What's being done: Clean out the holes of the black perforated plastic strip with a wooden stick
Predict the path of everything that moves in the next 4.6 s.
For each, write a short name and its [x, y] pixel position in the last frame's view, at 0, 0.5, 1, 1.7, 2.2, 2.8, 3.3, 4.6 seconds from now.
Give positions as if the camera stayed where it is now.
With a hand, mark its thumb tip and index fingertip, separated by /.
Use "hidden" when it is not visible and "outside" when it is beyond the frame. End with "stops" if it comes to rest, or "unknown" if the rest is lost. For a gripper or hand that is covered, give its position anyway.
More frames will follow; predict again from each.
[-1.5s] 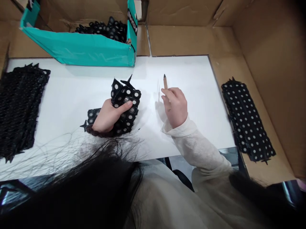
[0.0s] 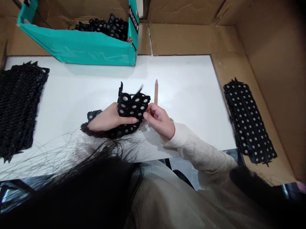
black perforated plastic strip: [130, 116] [125, 113] [128, 117] [130, 117] [130, 117] [124, 113] [129, 117] [132, 120]
pointed wooden stick: [156, 97] [155, 98] [179, 103] [171, 113] [160, 114] [186, 83] [174, 96] [174, 96]
left hand: [137, 121]/[137, 111] [133, 106]/[134, 104] [136, 111]/[134, 106] [139, 111]/[134, 109] [137, 110]/[132, 107] [121, 97]/[119, 107] [133, 105]/[133, 109] [135, 110]/[137, 109]
right hand: [142, 113]/[144, 113] [156, 103]/[152, 103] [174, 104]/[176, 101] [166, 113]/[170, 112] [156, 116]/[155, 112] [186, 90]/[178, 88] [136, 114]/[139, 115] [142, 113]/[142, 104]

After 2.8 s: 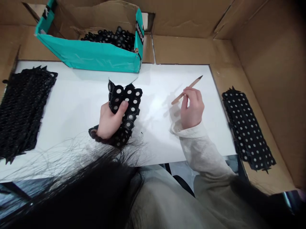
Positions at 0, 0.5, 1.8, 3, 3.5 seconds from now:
black perforated plastic strip: [127, 117] [133, 121] [135, 124] stops
pointed wooden stick: [187, 90] [176, 102] [176, 102] [181, 105] [159, 115]
left hand: [126, 101]/[122, 111] [137, 110]/[137, 113] [138, 114]/[140, 113] [137, 118]/[138, 114] [139, 117]/[140, 114]
right hand: [187, 96]/[179, 94] [139, 118]/[142, 119] [145, 117]/[145, 109] [180, 106]/[177, 107] [149, 110]/[151, 114]

